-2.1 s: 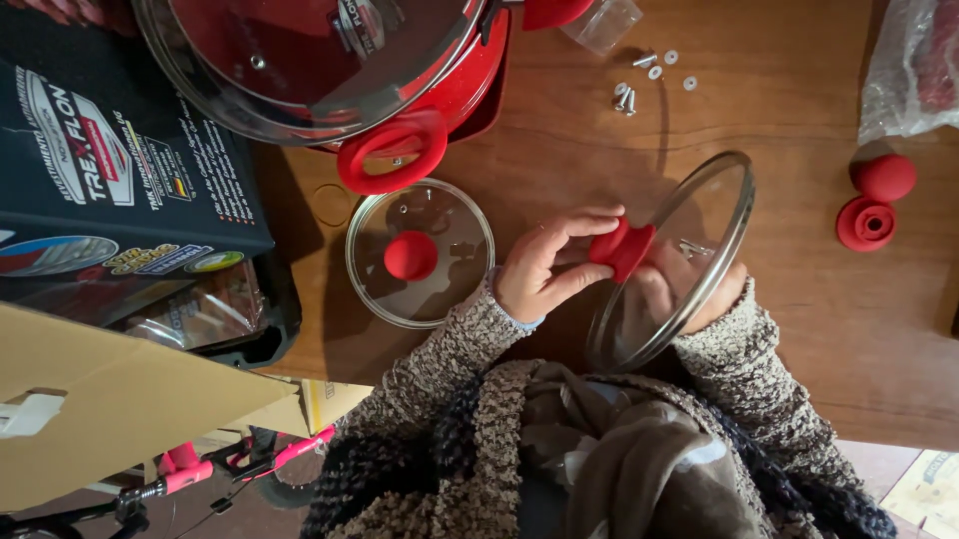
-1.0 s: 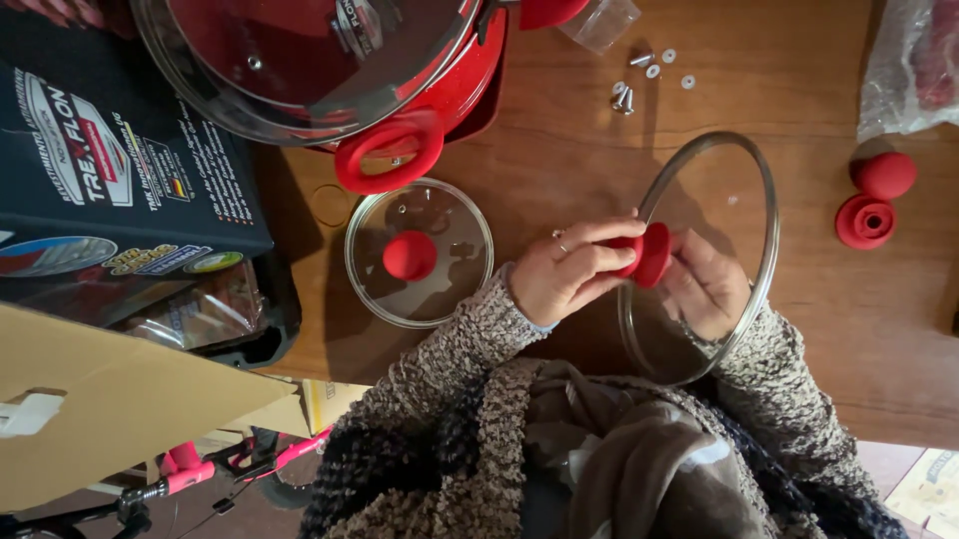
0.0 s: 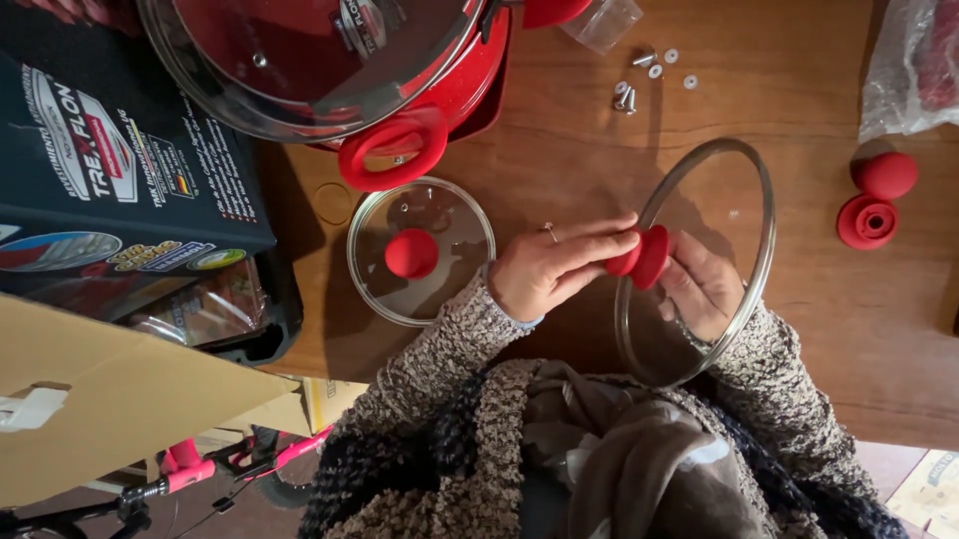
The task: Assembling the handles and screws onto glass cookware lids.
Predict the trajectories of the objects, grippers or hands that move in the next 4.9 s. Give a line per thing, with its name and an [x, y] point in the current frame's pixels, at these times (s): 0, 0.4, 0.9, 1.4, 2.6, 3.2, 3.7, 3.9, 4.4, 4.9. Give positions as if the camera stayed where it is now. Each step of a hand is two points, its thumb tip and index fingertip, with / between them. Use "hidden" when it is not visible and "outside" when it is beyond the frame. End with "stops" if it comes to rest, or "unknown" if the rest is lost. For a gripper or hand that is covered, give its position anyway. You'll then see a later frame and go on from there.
large glass lid with red knob: [694, 262] [681, 262] [690, 267] [690, 264] [688, 267] [679, 264] [683, 277] [683, 275] [675, 256] [629, 231]
left hand: [606, 275]/[633, 237] [610, 271]/[618, 227] [616, 282]/[628, 229] [618, 289]/[626, 241] [613, 290]/[619, 247] [603, 287]/[612, 237] [608, 299]/[617, 258] [611, 297]/[618, 256] [605, 273]/[620, 223] [589, 253]/[597, 201]
right hand: [664, 262]/[643, 263] [652, 258]/[657, 239] [663, 268]/[657, 244] [661, 266]/[643, 268] [665, 266]/[646, 268] [664, 265]/[662, 258] [656, 287]/[646, 269] [656, 282]/[642, 273] [639, 272]/[639, 266] [631, 249]/[643, 228]

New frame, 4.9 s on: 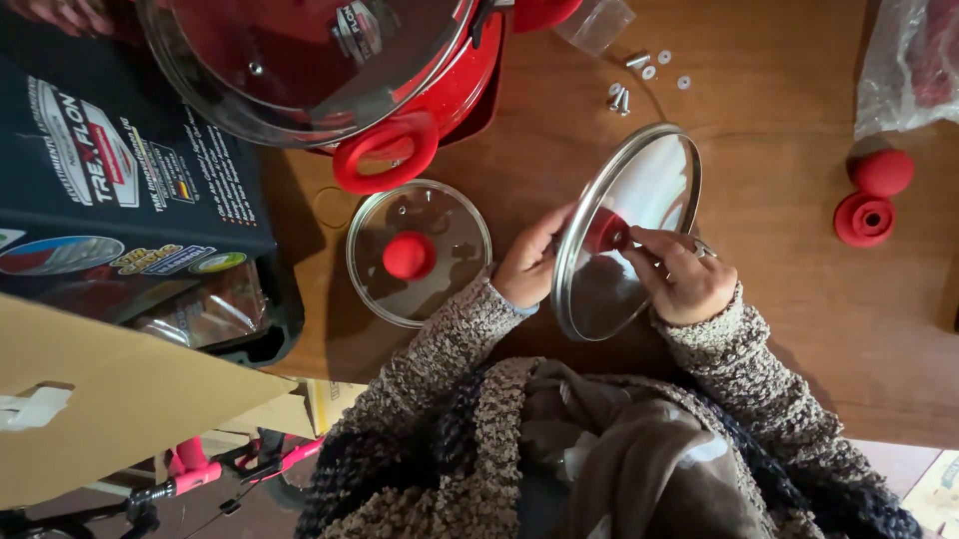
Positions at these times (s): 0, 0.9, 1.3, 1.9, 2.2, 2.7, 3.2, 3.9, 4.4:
large glass lid with red knob: [626, 234] [653, 250] [677, 246] [679, 200] [705, 184] [686, 155] [658, 205] [646, 248] [670, 299]
left hand: [587, 256]/[594, 204] [603, 274]/[612, 212] [623, 280]/[626, 219] [538, 242]/[513, 168] [563, 237]/[586, 195] [552, 194]/[570, 158] [553, 216]/[569, 190] [590, 294]/[614, 276] [634, 307]/[641, 285]
right hand: [629, 251]/[640, 230] [649, 254]/[651, 249] [652, 296]/[648, 268] [743, 259]/[712, 194] [779, 235]/[757, 191] [792, 190]/[778, 155] [723, 252]/[775, 200] [650, 279]/[688, 240] [662, 327]/[688, 270]

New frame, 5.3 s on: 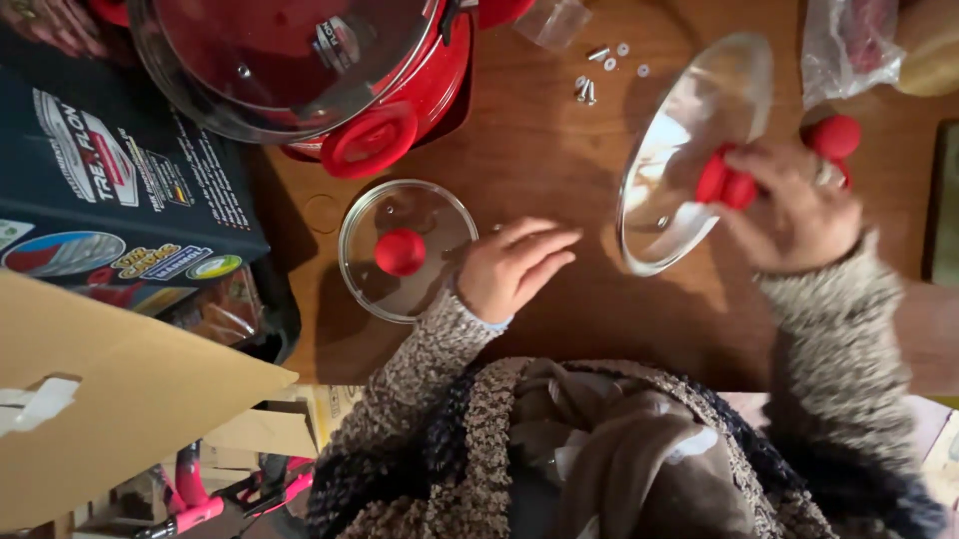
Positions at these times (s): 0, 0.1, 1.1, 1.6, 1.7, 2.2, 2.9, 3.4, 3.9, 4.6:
large glass lid with red knob: [694, 156] [721, 138] [764, 19] outside outside [738, 28] stops
small glass lid: [409, 250] [409, 250] [409, 250] [409, 250] [409, 250] [415, 250] [420, 254] [424, 257] [561, 243] [599, 256]
red lid knob: [399, 252] [399, 252] [399, 252] [399, 252] [399, 252] [414, 249] [423, 256] [379, 251] [520, 235] [558, 240]
left hand: [573, 264]/[579, 238] [562, 258]/[568, 234] [554, 266]/[559, 242] [552, 267]/[559, 244] [549, 270]/[556, 246] [463, 261]/[442, 228] [442, 269]/[408, 232] [390, 258]/[346, 231] [529, 259]/[502, 212] [562, 265]/[555, 211]
right hand: [713, 207]/[736, 154] [736, 187]/[752, 134] unknown

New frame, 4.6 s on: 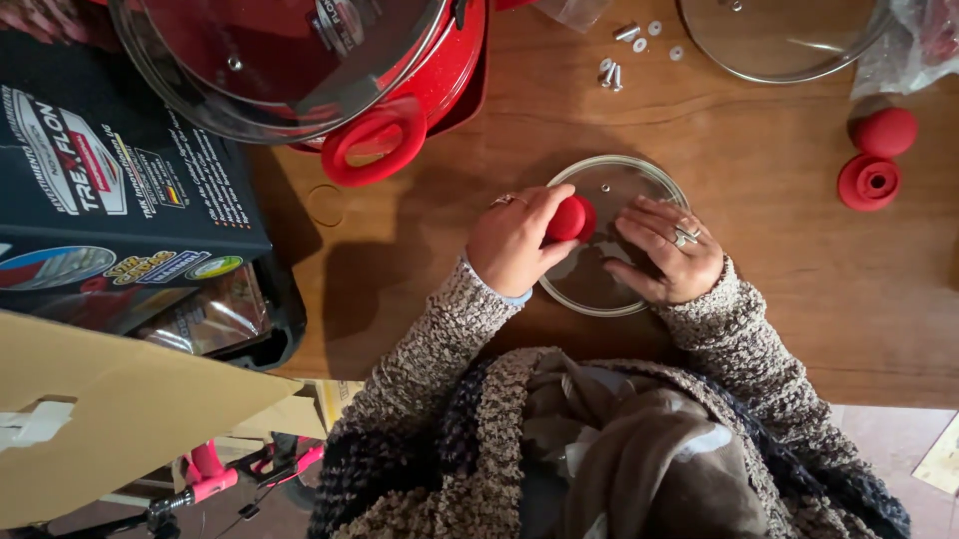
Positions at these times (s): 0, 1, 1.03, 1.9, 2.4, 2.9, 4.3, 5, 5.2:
red lid knob: [569, 219] [570, 219] [570, 219] [574, 215] [586, 212] [593, 214] [615, 243] stops
left hand: [574, 242]/[568, 185] [582, 247]/[575, 188] [583, 247]/[575, 188] [578, 243]/[581, 184] [583, 240]/[587, 186] [587, 242]/[597, 196] [606, 277]/[630, 208] [605, 270]/[622, 237] [603, 270]/[623, 234]
right hand: [610, 262]/[622, 221] [611, 259]/[622, 221] [611, 259]/[622, 221] [611, 258]/[623, 219] [600, 253]/[622, 199] [595, 248]/[619, 194] [665, 244]/[670, 182] [645, 308]/[669, 253] [641, 311]/[683, 247]

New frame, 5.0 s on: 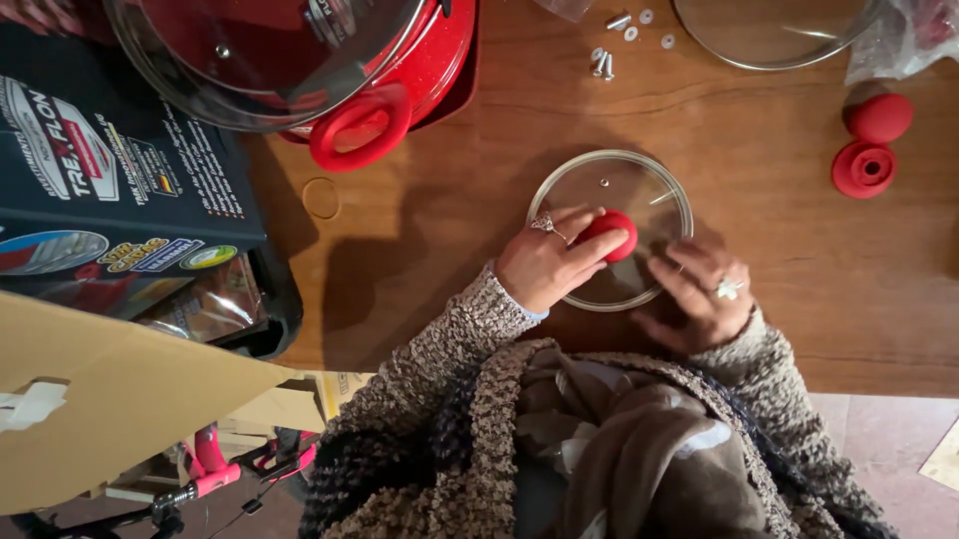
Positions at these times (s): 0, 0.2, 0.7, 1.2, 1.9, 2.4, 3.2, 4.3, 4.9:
small glass lid: [610, 229] [610, 229] [612, 223] [623, 223] [631, 189] [618, 194] [620, 212] [612, 209] [613, 209]
red lid knob: [610, 237] [610, 234] [607, 226] [609, 214] [606, 148] [606, 197] [614, 216] [605, 213] [606, 215]
left hand: [601, 264]/[618, 231] [600, 265]/[619, 228] [602, 282]/[613, 210] [598, 294]/[610, 187] [574, 237]/[595, 116] [539, 185]/[594, 172] [578, 205]/[581, 161] [577, 213]/[596, 188] [572, 218]/[595, 190]
right hand: [642, 302]/[665, 247] [638, 306]/[680, 240] [639, 296]/[675, 228] [642, 294]/[688, 223] [660, 168]/[703, 132] [644, 161]/[676, 119] [650, 175]/[676, 137] [719, 88]/[718, 62] [698, 89]/[681, 64]

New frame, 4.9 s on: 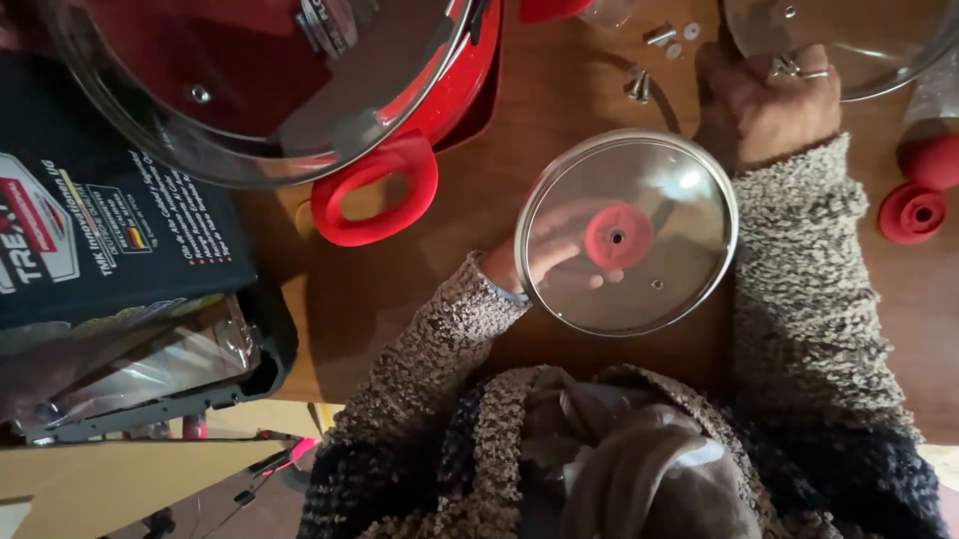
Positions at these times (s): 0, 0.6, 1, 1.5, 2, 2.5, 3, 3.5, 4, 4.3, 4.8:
small glass lid: [626, 232] [625, 232] [626, 227] [621, 229] [628, 220] [626, 215] stops
red lid knob: [617, 237] [617, 237] [617, 231] [614, 233] [613, 225] [611, 223] [614, 224] [612, 223] stops
small white washer: hidden hidden hidden [711, 192] [609, 231] [607, 228] [610, 229] [613, 231] [614, 228] [606, 240] [607, 242]
left hand: [582, 241]/[606, 205] [579, 245]/[603, 205] [581, 240]/[605, 201] [586, 236]/[608, 204] [591, 228]/[613, 222] stops
right hand: [734, 104]/[718, 74] [734, 108]/[713, 55] [729, 109]/[711, 56] [732, 200]/[759, 136] [629, 242]/[622, 202] [633, 235]/[621, 196] [634, 239]/[626, 193] [637, 232]/[630, 195] [638, 236]/[634, 223] [635, 240]/[631, 224] [617, 259]/[622, 237]

